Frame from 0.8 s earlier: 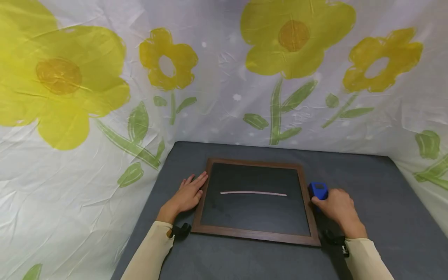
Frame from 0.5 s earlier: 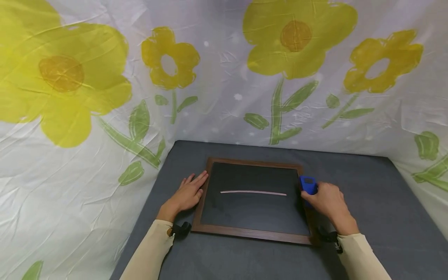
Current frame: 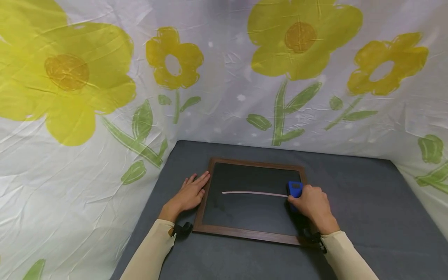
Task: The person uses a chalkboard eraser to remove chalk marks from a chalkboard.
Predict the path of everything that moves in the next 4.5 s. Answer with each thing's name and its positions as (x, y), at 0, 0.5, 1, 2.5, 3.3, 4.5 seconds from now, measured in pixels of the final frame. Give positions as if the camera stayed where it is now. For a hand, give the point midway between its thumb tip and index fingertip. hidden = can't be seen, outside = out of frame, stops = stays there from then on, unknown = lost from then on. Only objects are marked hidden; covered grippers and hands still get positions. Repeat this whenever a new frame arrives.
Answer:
blue chalkboard eraser: (295, 191) (285, 189) (251, 187) (231, 190) (277, 191) (286, 195)
right hand: (292, 197) (279, 193) (246, 191) (226, 191) (273, 194) (281, 197)

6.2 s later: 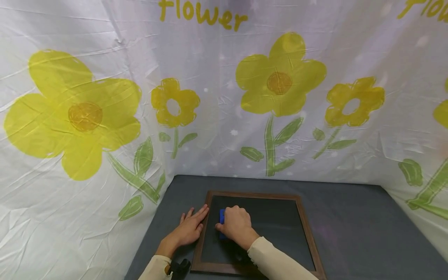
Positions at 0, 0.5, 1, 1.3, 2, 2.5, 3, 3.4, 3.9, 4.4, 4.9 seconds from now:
blue chalkboard eraser: (223, 218) (224, 218) (241, 218) (251, 217) (282, 218) (292, 220) (291, 220) (278, 218) (249, 218) (225, 219) (215, 220)
right hand: (218, 221) (220, 221) (236, 220) (247, 220) (278, 221) (289, 224) (287, 223) (274, 220) (245, 220) (221, 222) (210, 222)

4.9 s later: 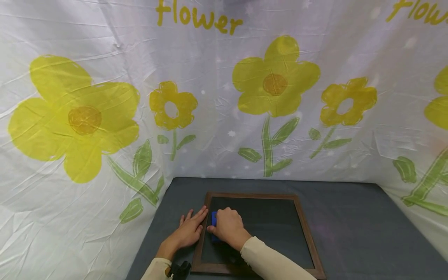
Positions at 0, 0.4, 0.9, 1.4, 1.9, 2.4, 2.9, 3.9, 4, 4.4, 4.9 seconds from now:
blue chalkboard eraser: (214, 221) (215, 221) (227, 219) (251, 218) (277, 219) (291, 220) (290, 219) (254, 218) (250, 218) (233, 219) (216, 219)
right hand: (210, 223) (211, 222) (224, 222) (247, 221) (272, 222) (286, 226) (286, 224) (250, 222) (246, 222) (229, 223) (212, 224)

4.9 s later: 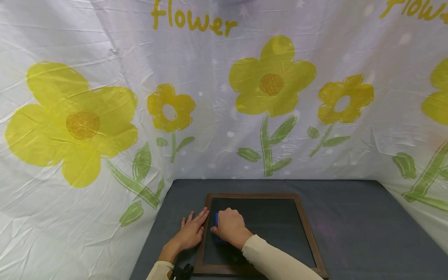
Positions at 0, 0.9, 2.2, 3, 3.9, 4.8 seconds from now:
blue chalkboard eraser: (217, 220) (213, 221) (279, 216) (290, 217) (265, 217) (227, 219)
right hand: (213, 225) (210, 224) (275, 221) (287, 220) (261, 219) (222, 224)

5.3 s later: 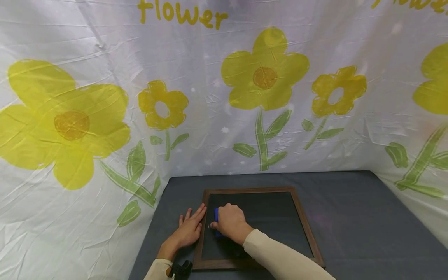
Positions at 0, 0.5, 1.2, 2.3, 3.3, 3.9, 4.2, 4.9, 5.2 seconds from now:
blue chalkboard eraser: (217, 216) (220, 216) (253, 212) (288, 211) (268, 211) (243, 213) (234, 213) (221, 215) (221, 216)
right hand: (213, 220) (217, 219) (249, 216) (285, 213) (265, 213) (240, 216) (230, 218) (217, 220) (217, 219)

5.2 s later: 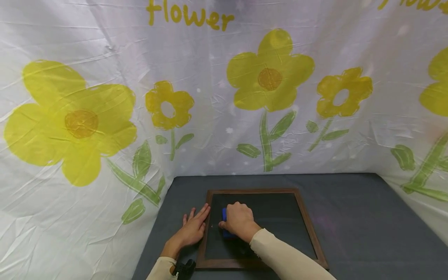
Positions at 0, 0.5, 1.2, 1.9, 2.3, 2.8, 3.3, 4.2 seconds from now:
blue chalkboard eraser: (225, 215) (230, 215) (257, 212) (284, 212) (292, 213) (290, 213) (280, 212) (241, 213)
right hand: (221, 219) (227, 218) (254, 217) (280, 219) (288, 216) (287, 219) (276, 215) (238, 219)

